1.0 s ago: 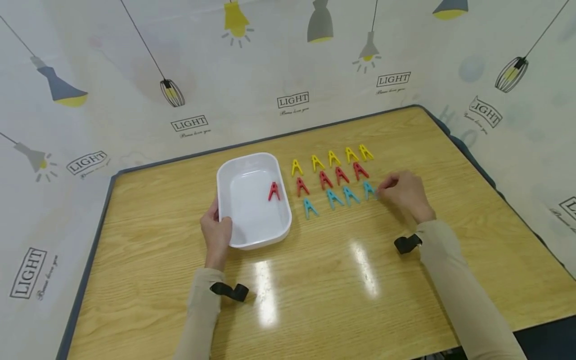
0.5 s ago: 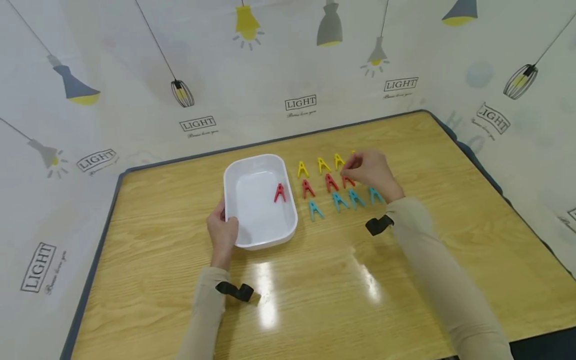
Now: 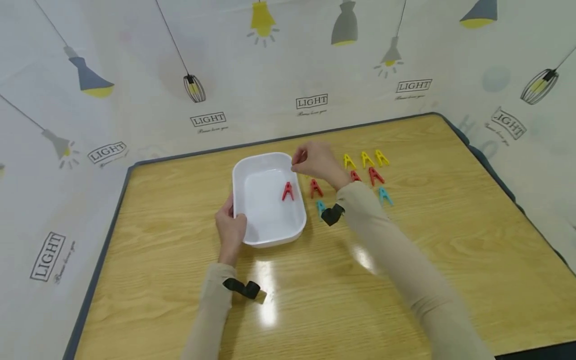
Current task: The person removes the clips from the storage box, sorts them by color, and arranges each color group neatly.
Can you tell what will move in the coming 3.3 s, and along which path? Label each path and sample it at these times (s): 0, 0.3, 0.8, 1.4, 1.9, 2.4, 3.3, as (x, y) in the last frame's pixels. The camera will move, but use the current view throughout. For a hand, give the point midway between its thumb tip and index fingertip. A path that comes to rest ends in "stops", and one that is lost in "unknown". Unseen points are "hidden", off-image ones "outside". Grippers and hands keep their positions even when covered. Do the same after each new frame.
red plastic clip: (288, 191) (288, 191) (288, 191) (278, 182) (269, 174) (279, 167) (350, 161)
right hand: (294, 168) (273, 173) (264, 185) (273, 188) (270, 170) (288, 164) (355, 162)

